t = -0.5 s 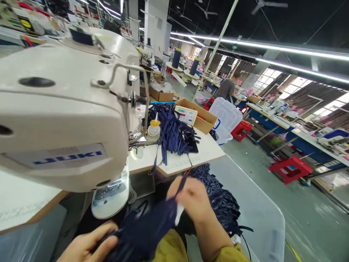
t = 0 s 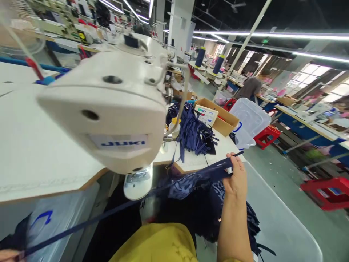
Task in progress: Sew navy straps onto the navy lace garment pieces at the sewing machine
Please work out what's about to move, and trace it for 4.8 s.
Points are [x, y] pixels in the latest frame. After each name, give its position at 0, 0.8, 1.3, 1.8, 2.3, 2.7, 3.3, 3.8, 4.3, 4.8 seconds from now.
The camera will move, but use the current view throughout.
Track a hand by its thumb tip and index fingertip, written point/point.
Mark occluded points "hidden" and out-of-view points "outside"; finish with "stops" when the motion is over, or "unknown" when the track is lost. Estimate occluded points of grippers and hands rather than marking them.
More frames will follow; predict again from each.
navy lace garment piece with strap: [192, 182] [133, 214] [135, 221] [136, 220] [136, 222] [138, 222] [140, 223] [147, 217] [142, 217] [140, 219]
right hand: [232, 156]/[231, 156] [141, 202]/[134, 199] [142, 204]/[136, 199] [145, 203]/[138, 198] [143, 202]/[136, 202] [142, 210]/[134, 205] [144, 212]/[136, 207] [155, 196]/[151, 193] [153, 206]/[151, 212] [150, 210]/[145, 211]

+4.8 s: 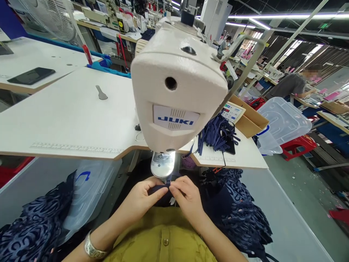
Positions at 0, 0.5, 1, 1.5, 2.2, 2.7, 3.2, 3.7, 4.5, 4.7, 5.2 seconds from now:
navy lace garment piece with strap: [162, 194] [166, 192] [163, 192] [157, 186] [161, 159] [154, 160] [151, 159] [153, 162] [154, 155] [155, 154] [149, 155]
left hand: [168, 188]/[169, 189] [168, 193]/[168, 196] [167, 193]/[169, 193] [163, 200]/[168, 189] [155, 180]/[170, 168] [162, 179]/[171, 168] [163, 178]/[170, 167] [156, 181]/[171, 172] [165, 174]/[171, 161] [167, 173]/[173, 161] [165, 173]/[169, 160]
right hand: [172, 188]/[167, 188] [171, 188]/[170, 187] [173, 188]/[169, 189] [173, 196]/[172, 200] [168, 164]/[169, 158] [175, 152]/[173, 152] stops

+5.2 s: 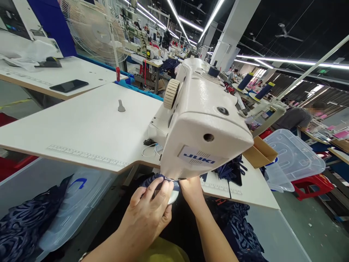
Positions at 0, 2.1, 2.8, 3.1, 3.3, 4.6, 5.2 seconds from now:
navy lace garment piece with strap: [165, 183] [242, 231] [239, 237] stops
navy lace garment piece: hidden [148, 202] [159, 212] [161, 237] [172, 229] [169, 191] [169, 190]
left hand: [171, 200]/[177, 185] [159, 219]/[159, 214] [160, 203]/[156, 199] [168, 231]/[166, 221] [169, 213]/[168, 198] [166, 202]/[173, 188] [165, 202]/[171, 187]
right hand: [179, 172]/[175, 172] [255, 220]/[258, 228] [174, 231]/[177, 214] [160, 255]/[159, 226] [180, 209]/[179, 207] [181, 181]/[176, 185] [181, 180]/[176, 185]

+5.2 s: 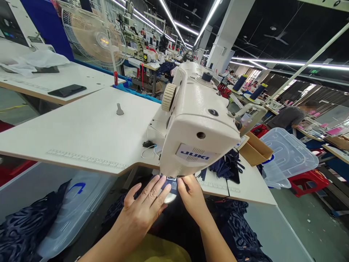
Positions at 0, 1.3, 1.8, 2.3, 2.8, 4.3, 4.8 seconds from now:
navy lace garment piece: [168, 189] [170, 213] [169, 217] [172, 217] [174, 216] [177, 218] [174, 207]
left hand: [165, 201]/[170, 185] [122, 187]/[127, 181] [159, 208]/[177, 197] [150, 203]/[170, 188] [152, 203]/[170, 186] unknown
right hand: [180, 179]/[176, 184] [186, 197]/[187, 198] [176, 182]/[177, 184] [182, 177]/[181, 179] [182, 176]/[181, 181] [179, 200]/[178, 195] [216, 160]/[215, 162]

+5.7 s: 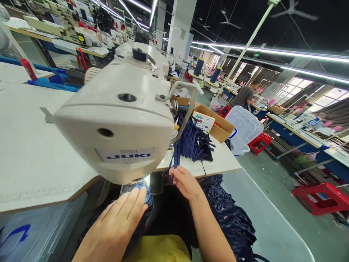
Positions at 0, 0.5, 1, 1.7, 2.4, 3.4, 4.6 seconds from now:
navy lace garment piece: [141, 211] [132, 225] [135, 215] [135, 206] [138, 198] [138, 198] [141, 197]
navy strap: [176, 160] [168, 167] [159, 175] [154, 180] [149, 182] hidden hidden
left hand: [146, 216]/[145, 193] [127, 224]/[139, 203] [123, 225]/[145, 208] [125, 219]/[147, 204] [141, 209]/[148, 191] [149, 201]/[146, 187] [143, 205]/[146, 190]
right hand: [173, 170]/[172, 175] [154, 177]/[157, 175] [145, 184]/[149, 183] [146, 184]/[150, 184] [146, 175]/[137, 173] [144, 174]/[136, 171] [144, 173]/[137, 164]

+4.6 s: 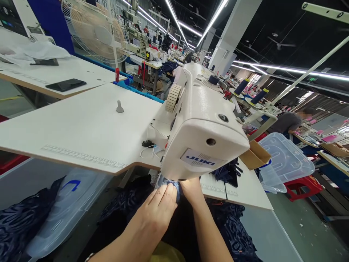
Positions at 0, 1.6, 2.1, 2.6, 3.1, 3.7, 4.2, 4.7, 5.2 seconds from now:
navy lace garment piece: [172, 194] hidden hidden [176, 226] [169, 237] [171, 230] [171, 240] [174, 228] [165, 226]
navy strap: hidden hidden hidden hidden [176, 207] [172, 216] [176, 216] [184, 204] [186, 210]

